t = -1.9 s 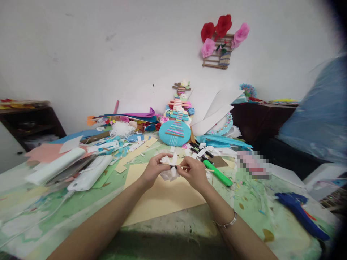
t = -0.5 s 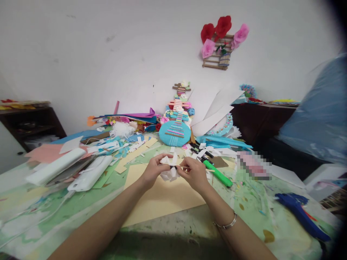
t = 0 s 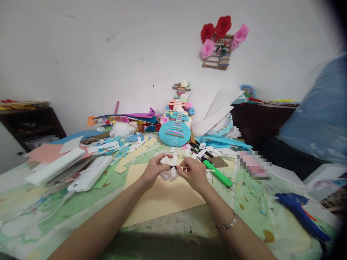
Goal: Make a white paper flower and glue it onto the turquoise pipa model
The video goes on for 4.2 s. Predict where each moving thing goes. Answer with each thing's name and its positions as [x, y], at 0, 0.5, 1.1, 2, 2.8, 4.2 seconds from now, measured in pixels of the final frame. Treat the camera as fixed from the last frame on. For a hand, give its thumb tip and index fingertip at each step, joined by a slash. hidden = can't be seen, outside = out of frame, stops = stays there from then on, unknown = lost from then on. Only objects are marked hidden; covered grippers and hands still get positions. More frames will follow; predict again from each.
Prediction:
white paper flower: [170, 168] [170, 168] [170, 168] [170, 168] [167, 164] [173, 181]
thin wooden stick: [183, 168] [183, 167] [183, 167] [183, 167] [195, 163] [183, 161]
left hand: [170, 169]/[172, 158] [170, 169]/[172, 158] [170, 168]/[172, 158] [170, 168]/[172, 158] [169, 164]/[168, 154] [176, 170]/[175, 169]
right hand: [179, 166]/[183, 170] [179, 166]/[183, 170] [179, 166]/[183, 170] [179, 165]/[183, 170] [191, 159]/[193, 163] [179, 167]/[181, 172]

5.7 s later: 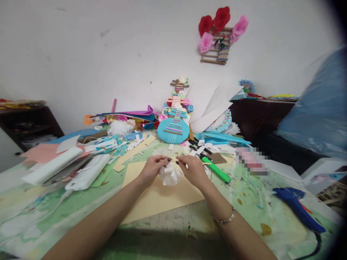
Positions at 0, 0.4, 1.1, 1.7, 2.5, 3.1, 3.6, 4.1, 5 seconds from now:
left hand: [171, 159]/[171, 161] [169, 159]/[170, 161] [172, 160]/[170, 160] [171, 161]/[171, 162] [174, 165]/[173, 163] [174, 165]/[174, 164] [175, 166]/[174, 164] [174, 166]/[174, 159] [171, 163]/[172, 161]
right hand: [180, 161]/[175, 158] [178, 163]/[174, 163] [179, 161]/[176, 163] [179, 162]/[176, 163] [178, 164]/[179, 169] [178, 165]/[178, 168] [180, 163]/[182, 170] [179, 164]/[179, 169] [179, 165]/[179, 167]

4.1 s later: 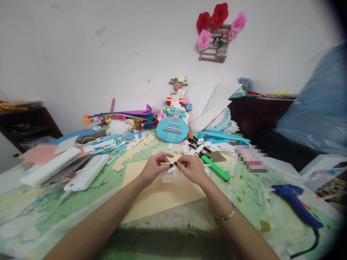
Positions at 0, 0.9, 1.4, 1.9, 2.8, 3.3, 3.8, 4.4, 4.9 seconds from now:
white paper flower: [171, 174] [170, 172] [170, 172] [171, 170] [169, 166] [169, 168] [170, 166] stops
left hand: [173, 165]/[173, 158] [170, 162]/[170, 160] [171, 165]/[170, 161] [172, 168]/[173, 161] [172, 168]/[172, 161] [172, 168]/[172, 163] [168, 169]/[173, 159] [170, 163]/[171, 157] [170, 163]/[171, 165]

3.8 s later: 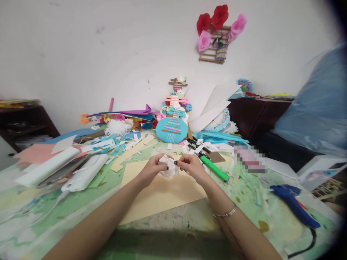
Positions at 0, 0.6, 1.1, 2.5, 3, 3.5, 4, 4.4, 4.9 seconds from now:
left hand: [168, 169]/[172, 160] [170, 164]/[171, 158] [170, 163]/[171, 165] [169, 166]/[174, 168] [167, 163]/[173, 151] [171, 161]/[171, 155] [172, 163]/[172, 157] [171, 166]/[172, 162] [169, 167]/[171, 164]

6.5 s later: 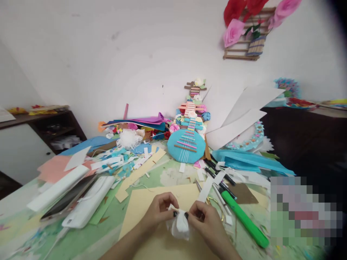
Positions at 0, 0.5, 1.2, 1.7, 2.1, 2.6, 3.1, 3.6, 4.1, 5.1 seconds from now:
left hand: [179, 216]/[177, 210] [180, 215]/[178, 210] [178, 216]/[178, 211] [179, 217]/[179, 211] [185, 226]/[185, 209] [184, 220]/[184, 209] [184, 223]/[184, 210] [185, 222]/[184, 212] stops

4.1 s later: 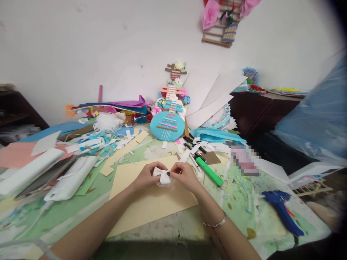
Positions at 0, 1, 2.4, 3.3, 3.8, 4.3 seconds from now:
white paper flower: [164, 177] [163, 178] [163, 178] [163, 178] [156, 168] [161, 172]
thin wooden stick: [173, 173] [174, 173] [174, 173] [174, 173] [188, 166] hidden
left hand: [166, 177]/[166, 172] [165, 177]/[165, 173] [166, 177]/[166, 172] [165, 177]/[165, 173] [160, 167]/[159, 161] [163, 171]/[160, 163]
right hand: [170, 174]/[172, 175] [170, 173]/[171, 176] [170, 173]/[171, 176] [170, 173]/[171, 176] [184, 162]/[184, 169] [176, 163]/[175, 161]

